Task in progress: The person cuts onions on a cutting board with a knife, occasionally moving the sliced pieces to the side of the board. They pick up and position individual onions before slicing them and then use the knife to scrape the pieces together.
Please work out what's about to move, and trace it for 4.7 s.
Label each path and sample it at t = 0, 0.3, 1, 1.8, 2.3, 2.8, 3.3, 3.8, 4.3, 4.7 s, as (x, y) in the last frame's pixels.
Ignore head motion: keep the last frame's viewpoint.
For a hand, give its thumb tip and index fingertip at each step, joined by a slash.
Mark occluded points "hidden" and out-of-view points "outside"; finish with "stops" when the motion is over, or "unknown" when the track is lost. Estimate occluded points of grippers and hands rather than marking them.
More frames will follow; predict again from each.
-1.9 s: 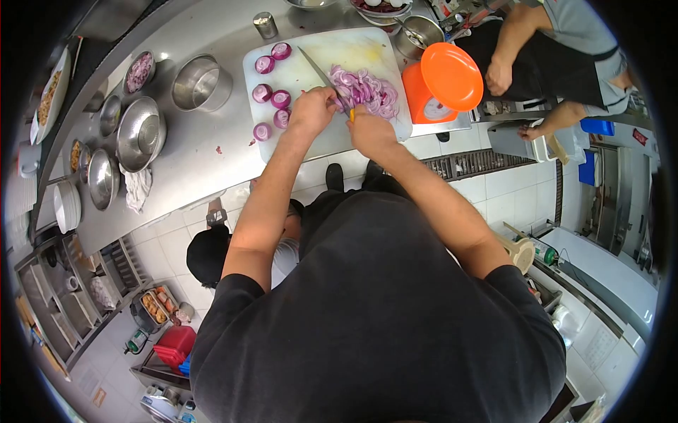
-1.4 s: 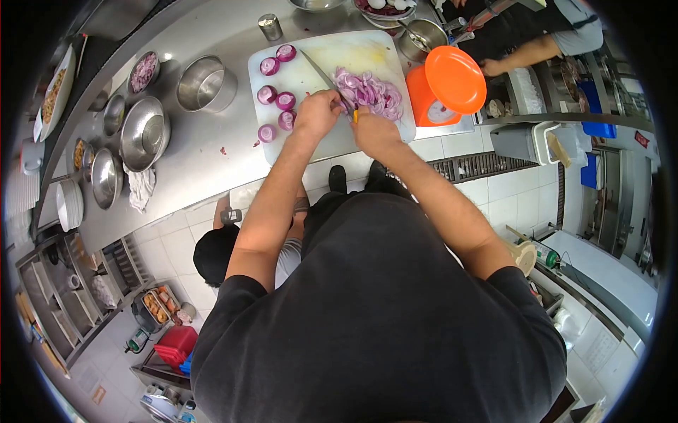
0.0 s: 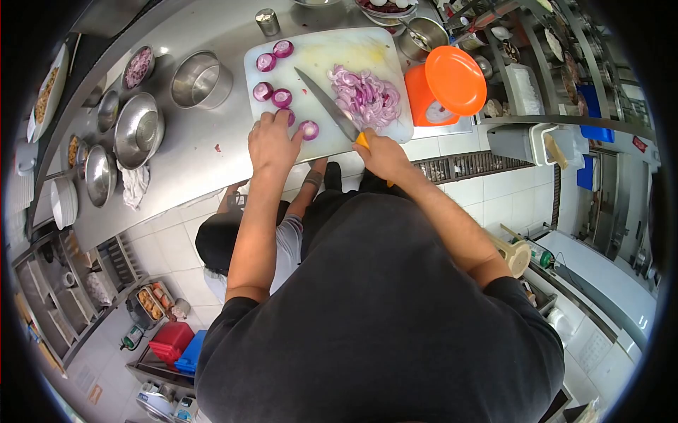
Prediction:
yellow-handled knife: (341, 119) (352, 106) (343, 109) (340, 104) (340, 104) (337, 103) (338, 106) (334, 106) (343, 103) (340, 102)
peeled red onion: (308, 130) (309, 130) (331, 110) stops
left hand: (298, 134)/(285, 115) (312, 144)/(302, 120) (337, 120)/(326, 104) (342, 117)/(331, 102) (339, 119)/(331, 107) (336, 119)/(330, 107) (336, 120)/(328, 108) (336, 121)/(329, 109) (335, 117)/(325, 106) (340, 114)/(328, 106)
right hand: (356, 146)/(367, 138) (368, 132)/(380, 124) (364, 139)/(375, 128) (358, 128)/(367, 118) (365, 128)/(372, 120) (359, 129)/(368, 120) (360, 130)/(368, 121) (354, 132)/(363, 122) (364, 124)/(373, 112) (365, 123)/(371, 114)

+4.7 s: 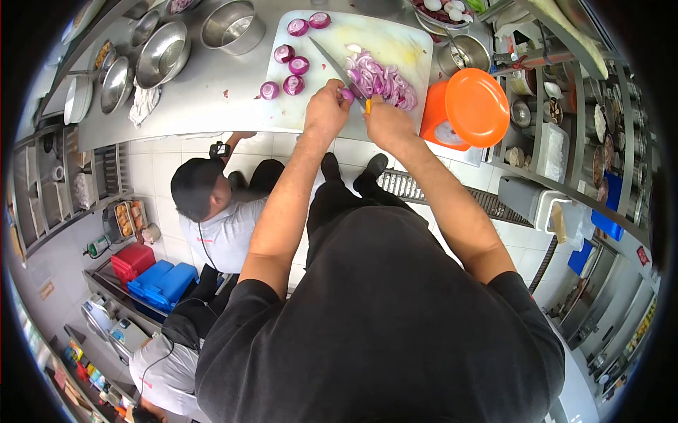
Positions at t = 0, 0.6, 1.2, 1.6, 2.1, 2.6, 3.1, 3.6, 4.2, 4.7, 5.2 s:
left hand: (348, 100)/(340, 88) (345, 102)/(342, 91) (342, 101)/(340, 91) (343, 101)/(340, 91) (343, 100)/(338, 91) (340, 92)/(338, 81) (359, 82)/(353, 68) (344, 106)/(339, 88) stops
right hand: (368, 116)/(378, 110) (363, 122)/(375, 115) (360, 121)/(372, 114) (361, 122)/(371, 116) (359, 124)/(370, 116) (354, 117)/(368, 109) (354, 117)/(368, 109) (364, 113)/(377, 104) (364, 117)/(373, 109) (357, 117)/(369, 112) (358, 118)/(367, 110)

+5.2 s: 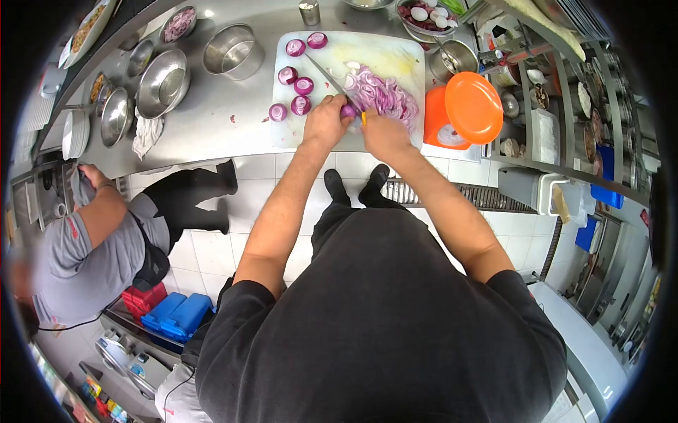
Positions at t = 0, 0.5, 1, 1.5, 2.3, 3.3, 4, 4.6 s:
yellow-handled knife: (349, 98) (348, 98) (349, 97) (343, 98) (345, 101) (342, 98) (340, 97) (340, 117)
left hand: (349, 119)/(343, 106) (348, 117)/(350, 104) (352, 117)/(336, 97) (342, 117)/(341, 108) (342, 116)/(340, 105) (341, 115)/(339, 105) (341, 115)/(340, 104) (304, 117)/(302, 96)
right hand: (367, 130)/(374, 123) (364, 128)/(376, 119) (371, 128)/(375, 121) (359, 133)/(367, 129) (356, 136)/(369, 130) (353, 132)/(364, 127) (350, 133)/(363, 127) (350, 150)/(365, 144)

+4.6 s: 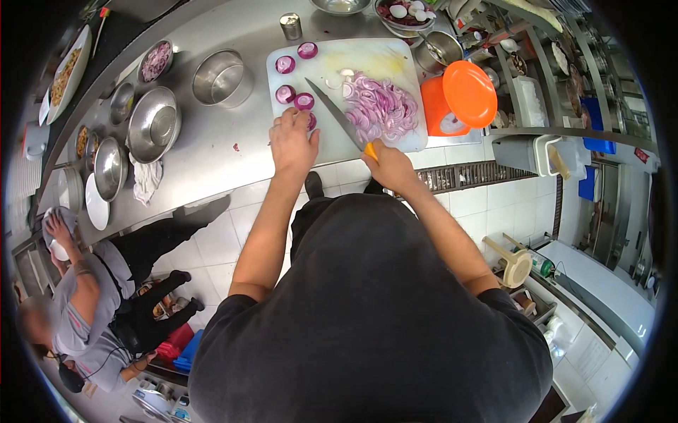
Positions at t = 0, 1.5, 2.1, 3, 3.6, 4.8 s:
yellow-handled knife: (347, 127) (343, 114) (338, 109) (339, 106) (338, 109) (344, 111)
peeled red onion: (307, 122) (332, 113) (336, 118) (341, 122) stops
left hand: (314, 133)/(308, 112) (339, 121)/(330, 108) (340, 125)/(332, 109) (341, 128)/(336, 115) stops
right hand: (364, 157)/(376, 148) (366, 147)/(375, 140) (357, 145)/(367, 138) (359, 140)/(369, 131) stops

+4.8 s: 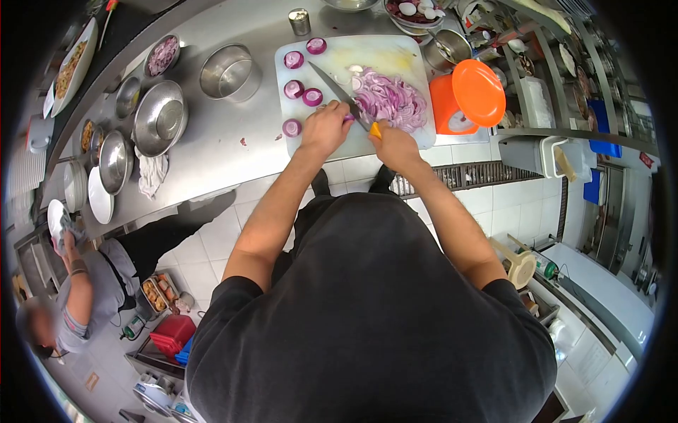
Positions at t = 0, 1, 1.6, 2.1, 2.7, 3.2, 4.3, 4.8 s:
yellow-handled knife: (353, 107) (351, 103) (348, 107) (345, 103) (349, 99) (357, 131) (357, 102) (354, 100)
left hand: (349, 123)/(345, 109) (352, 124)/(349, 115) (350, 122)/(347, 114) (350, 121)/(346, 114) (350, 125)/(350, 114) (362, 104)/(355, 93) (351, 123)/(347, 107) (353, 122)/(350, 109)
right hand: (371, 138)/(382, 128) (371, 134)/(382, 124) (368, 142)/(378, 135) (366, 140)/(376, 132) (366, 131)/(377, 123) (370, 154)/(379, 148) (376, 134)/(386, 125) (373, 133)/(383, 125)

